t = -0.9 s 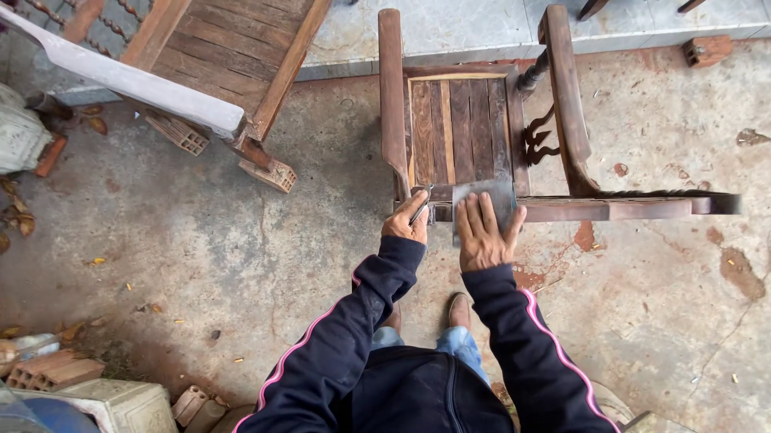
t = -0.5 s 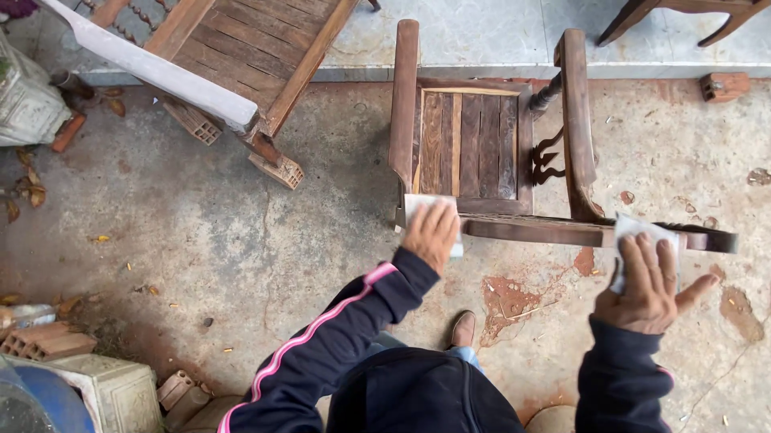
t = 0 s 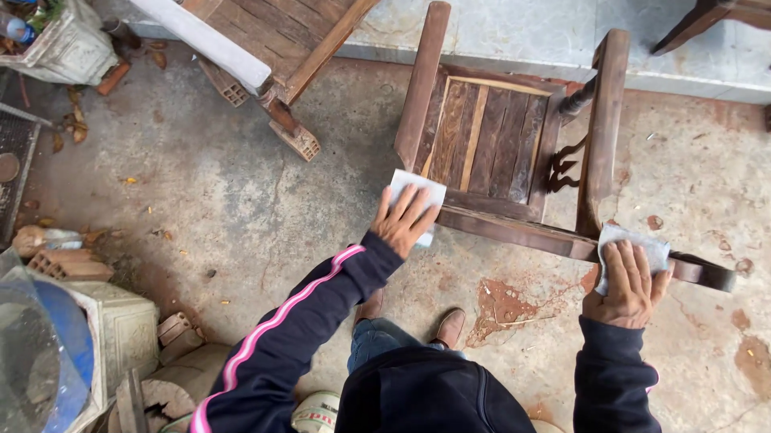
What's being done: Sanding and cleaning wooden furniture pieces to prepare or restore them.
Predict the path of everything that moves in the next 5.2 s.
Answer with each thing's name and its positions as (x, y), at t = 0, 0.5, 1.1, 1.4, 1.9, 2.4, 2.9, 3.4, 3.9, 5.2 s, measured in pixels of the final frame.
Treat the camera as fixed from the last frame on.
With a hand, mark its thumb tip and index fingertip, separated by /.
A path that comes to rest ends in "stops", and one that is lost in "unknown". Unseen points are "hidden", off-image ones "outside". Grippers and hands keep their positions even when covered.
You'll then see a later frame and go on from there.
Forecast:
light grey sandpaper sheet: (414, 202) (412, 207) (364, 205) (368, 207) (368, 211) (364, 214) (362, 216) (359, 216) (393, 220) (428, 171)
folded grey sandpaper sheet: (632, 255) (632, 251) (442, 223) (428, 226) (442, 226) (436, 233) (442, 223) (472, 245) (536, 249) (642, 204)
left hand: (416, 225)/(433, 206) (416, 232)/(429, 210) (370, 228)/(382, 206) (372, 228)/(384, 207) (373, 231)/(386, 211) (371, 234)/(383, 213) (369, 237)/(381, 216) (368, 234)/(379, 213) (408, 244)/(409, 220) (447, 200)/(448, 164)
right hand: (602, 267)/(607, 248) (603, 264)/(610, 243) (436, 245)/(428, 222) (432, 248)/(421, 221) (419, 253)/(422, 224) (408, 246)/(419, 223) (412, 240)/(421, 215) (457, 265)/(457, 232) (511, 268)/(515, 232) (637, 218)/(648, 206)

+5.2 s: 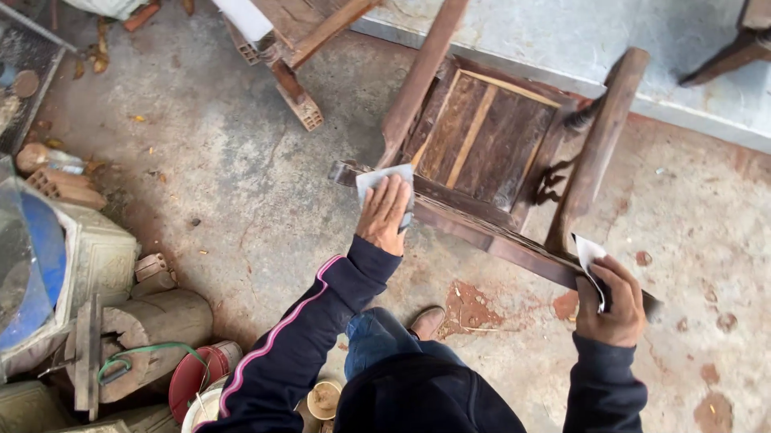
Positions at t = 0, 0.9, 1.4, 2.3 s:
light grey sandpaper sheet: (385, 190) (390, 240) (351, 241) (332, 229)
folded grey sandpaper sheet: (592, 266) (430, 260) (463, 285) (497, 284)
left hand: (402, 222)/(405, 187) (404, 280)/(409, 253) (359, 279)/(374, 255) (335, 255)/(357, 234)
right hand: (584, 280)/(597, 270) (413, 282)/(419, 261) (451, 302)/(447, 278) (472, 299)/(480, 275)

